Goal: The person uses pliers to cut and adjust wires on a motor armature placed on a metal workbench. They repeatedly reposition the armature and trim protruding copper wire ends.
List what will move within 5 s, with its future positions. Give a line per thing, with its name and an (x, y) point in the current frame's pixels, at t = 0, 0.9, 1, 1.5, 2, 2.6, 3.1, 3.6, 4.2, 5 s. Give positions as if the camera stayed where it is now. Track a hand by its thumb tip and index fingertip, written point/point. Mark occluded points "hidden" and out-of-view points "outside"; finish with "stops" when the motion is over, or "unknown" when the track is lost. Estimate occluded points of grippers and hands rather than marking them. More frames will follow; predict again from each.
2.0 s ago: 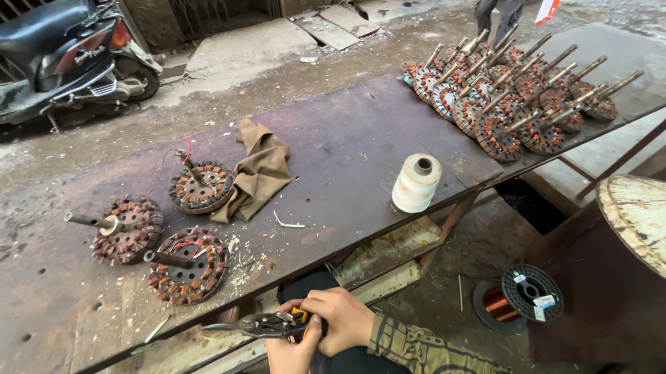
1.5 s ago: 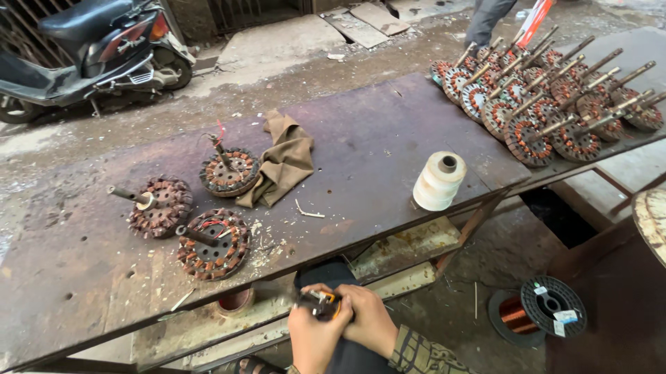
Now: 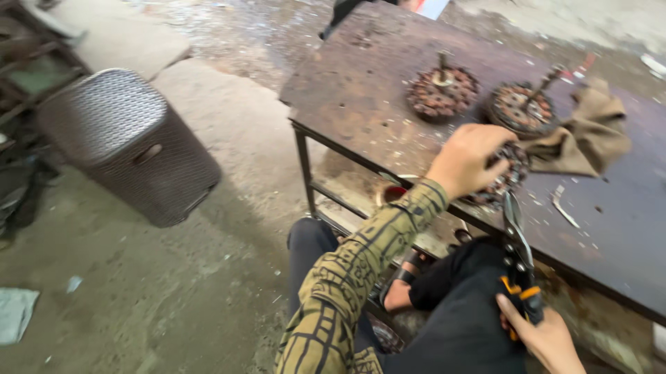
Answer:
black and orange snips: (517, 268) (499, 255) (495, 257) (502, 268) (490, 280) (530, 271) (554, 261) (512, 294) (542, 279) (541, 270)
copper-wound motor armature with shaft: (493, 171) (493, 173) (494, 173) (496, 169) (498, 171) (495, 168) (496, 171) (510, 172) stops
left hand: (505, 161)/(509, 136) (499, 171)/(514, 150) (498, 172)/(513, 152) (498, 174)/(512, 158) (502, 184)/(521, 173) (499, 182)/(518, 170) (500, 190)/(519, 180) (507, 192)/(525, 182) (503, 189)/(527, 182) (512, 194)/(534, 191)
right hand: (501, 301)/(508, 319) (492, 289)/(491, 301) (491, 292)/(490, 302) (496, 304)/(495, 322) (497, 321)/(503, 338) (539, 312)/(551, 334) (578, 304)/(613, 310) (527, 334)/(547, 345) (559, 328)/(580, 341) (562, 309)/(597, 341)

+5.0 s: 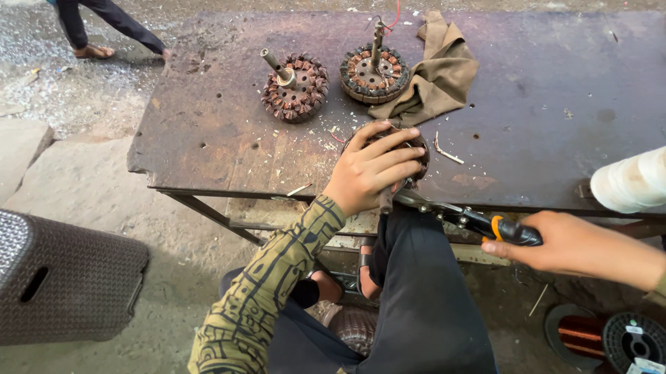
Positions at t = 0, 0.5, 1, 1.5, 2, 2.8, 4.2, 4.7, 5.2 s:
black and orange snips: (466, 218) (446, 232) (456, 236) (476, 208) (462, 212) (443, 245) (456, 238) (442, 240) (428, 226)
copper-wound motor armature with shaft: (390, 158) (381, 152) (388, 154) (388, 153) (385, 150) (384, 151) (369, 149) stops
left hand: (401, 173)/(416, 163) (383, 154)/(395, 142) (392, 158)/(406, 149) (396, 162)/(411, 153) (391, 157)/(405, 147) (393, 142)/(395, 131) (383, 159)/(365, 134) (376, 154)/(365, 129) (366, 155)/(365, 130)
right hand: (494, 250)/(534, 262) (453, 270)/(468, 281) (469, 269)/(492, 281) (505, 234)/(541, 224) (493, 240)/(512, 239) (463, 256)/(469, 238) (474, 263)/(461, 290) (463, 233)/(446, 283) (433, 263)/(430, 275)

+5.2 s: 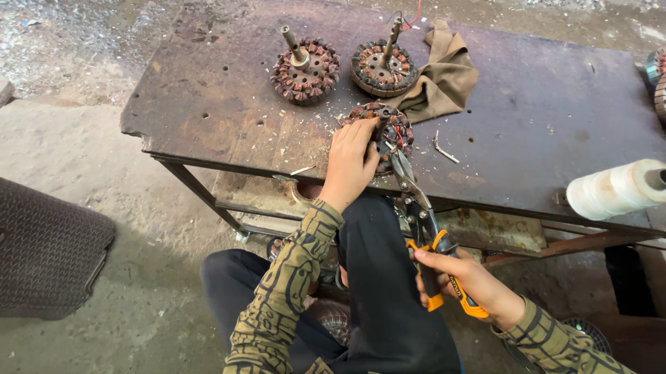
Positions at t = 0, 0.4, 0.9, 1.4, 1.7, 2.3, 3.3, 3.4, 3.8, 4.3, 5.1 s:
black and orange snips: (423, 220) (419, 220) (429, 227) (437, 236) (433, 216) (436, 228) (435, 231) (436, 233) (438, 230) (419, 229) (393, 263)
copper-wound motor armature with shaft: (377, 137) (379, 139) (381, 144) (382, 143) (379, 139) (379, 139) (376, 140) (376, 140) (383, 140) (383, 140) (377, 154)
left hand: (372, 146)/(376, 122) (372, 147)/(375, 121) (374, 149)/(374, 124) (401, 165)/(373, 123) (396, 162)/(383, 131) (393, 161)/(390, 150) (399, 169)/(391, 158) (394, 170)/(389, 159) (396, 169)/(383, 158) (384, 171)/(381, 164) (418, 290)/(408, 236)
right hand: (425, 254)/(418, 267) (411, 258)/(413, 254) (428, 264)/(426, 250) (451, 276)/(426, 268) (448, 251)/(417, 253) (436, 260)/(425, 253) (434, 269)/(429, 259) (434, 270)/(430, 260) (432, 269)/(431, 257) (414, 272)/(416, 242) (400, 307)/(411, 251)

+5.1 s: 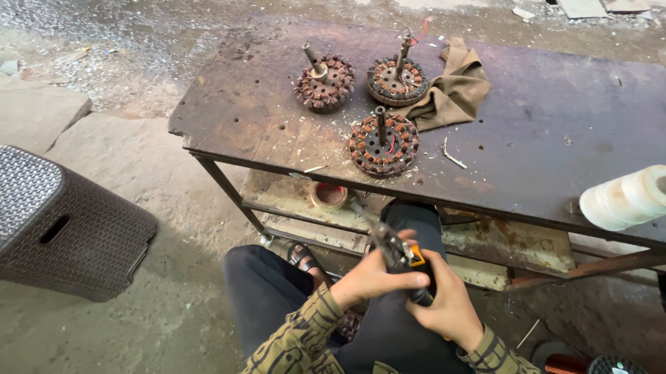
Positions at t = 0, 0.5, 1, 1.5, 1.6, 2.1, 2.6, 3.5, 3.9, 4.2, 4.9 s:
black and orange snips: (401, 257) (384, 255) (418, 259) (465, 240) (465, 235) (467, 221) (449, 225) (453, 227) (449, 237) (447, 240) (448, 223)
left hand: (421, 281)/(418, 233) (415, 272)/(398, 248) (451, 285)/(435, 274) (396, 133)/(376, 110) (398, 124)/(388, 113) (402, 133)/(390, 129) (402, 139)/(391, 133) (402, 144)/(396, 136) (398, 149)/(393, 137) (398, 153)/(394, 143) (399, 138)/(390, 134)
right hand: (407, 300)/(419, 246) (395, 294)/(414, 249) (442, 297)/(441, 264) (466, 293)/(476, 299) (467, 283)/(474, 291) (477, 261)/(494, 280) (448, 266)/(472, 277) (452, 259)/(473, 276) (444, 268)/(467, 280) (447, 264)/(461, 270) (454, 254)/(480, 277)

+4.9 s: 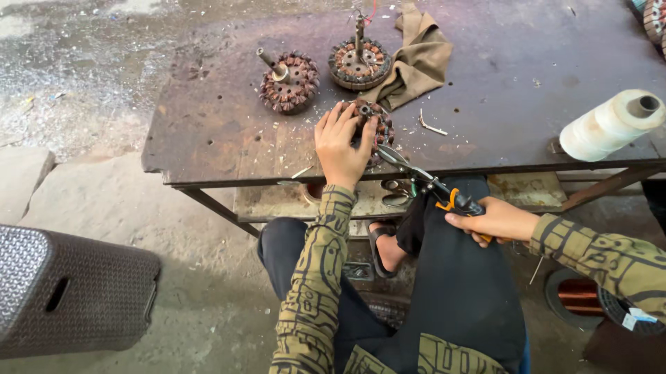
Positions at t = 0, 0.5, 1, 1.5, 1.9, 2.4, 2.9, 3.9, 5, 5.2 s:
black and orange snips: (435, 189) (434, 183) (433, 195) (433, 194) (437, 195) (444, 205) (452, 195) (449, 195) (444, 205) (445, 199)
copper-wound motor armature with shaft: (361, 133) (359, 126) (363, 130) (362, 126) (357, 135) (357, 130) (356, 130) (364, 129) (373, 127) (378, 132)
left hand: (369, 118)/(359, 116) (372, 125)/(365, 122) (377, 131)/(367, 123) (378, 129)/(368, 121) (370, 124)/(363, 117) (370, 122)/(360, 115) (334, 106)/(334, 101) (346, 110)/(344, 99) (352, 109)/(349, 100) (356, 113)/(354, 103)
right hand: (448, 218)/(477, 234) (451, 219)/(475, 220) (447, 220)/(461, 219) (443, 219)/(457, 216) (458, 231)/(470, 232) (460, 234)/(464, 222) (467, 231)/(479, 236) (464, 229)/(484, 232) (445, 221)/(456, 219) (449, 214)/(461, 209)

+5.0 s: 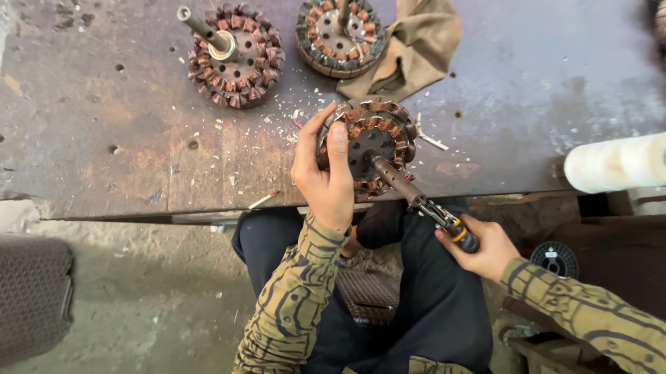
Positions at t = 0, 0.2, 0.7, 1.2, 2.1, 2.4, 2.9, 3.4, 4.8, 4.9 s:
right hand: (441, 239)/(451, 233) (449, 239)/(461, 228) (458, 257)/(465, 240) (463, 267)/(474, 266) (457, 269)/(471, 268) (454, 270)/(464, 265) (456, 269)/(463, 264) (464, 272)/(465, 262) (450, 271)/(456, 263) (452, 268)/(459, 261)

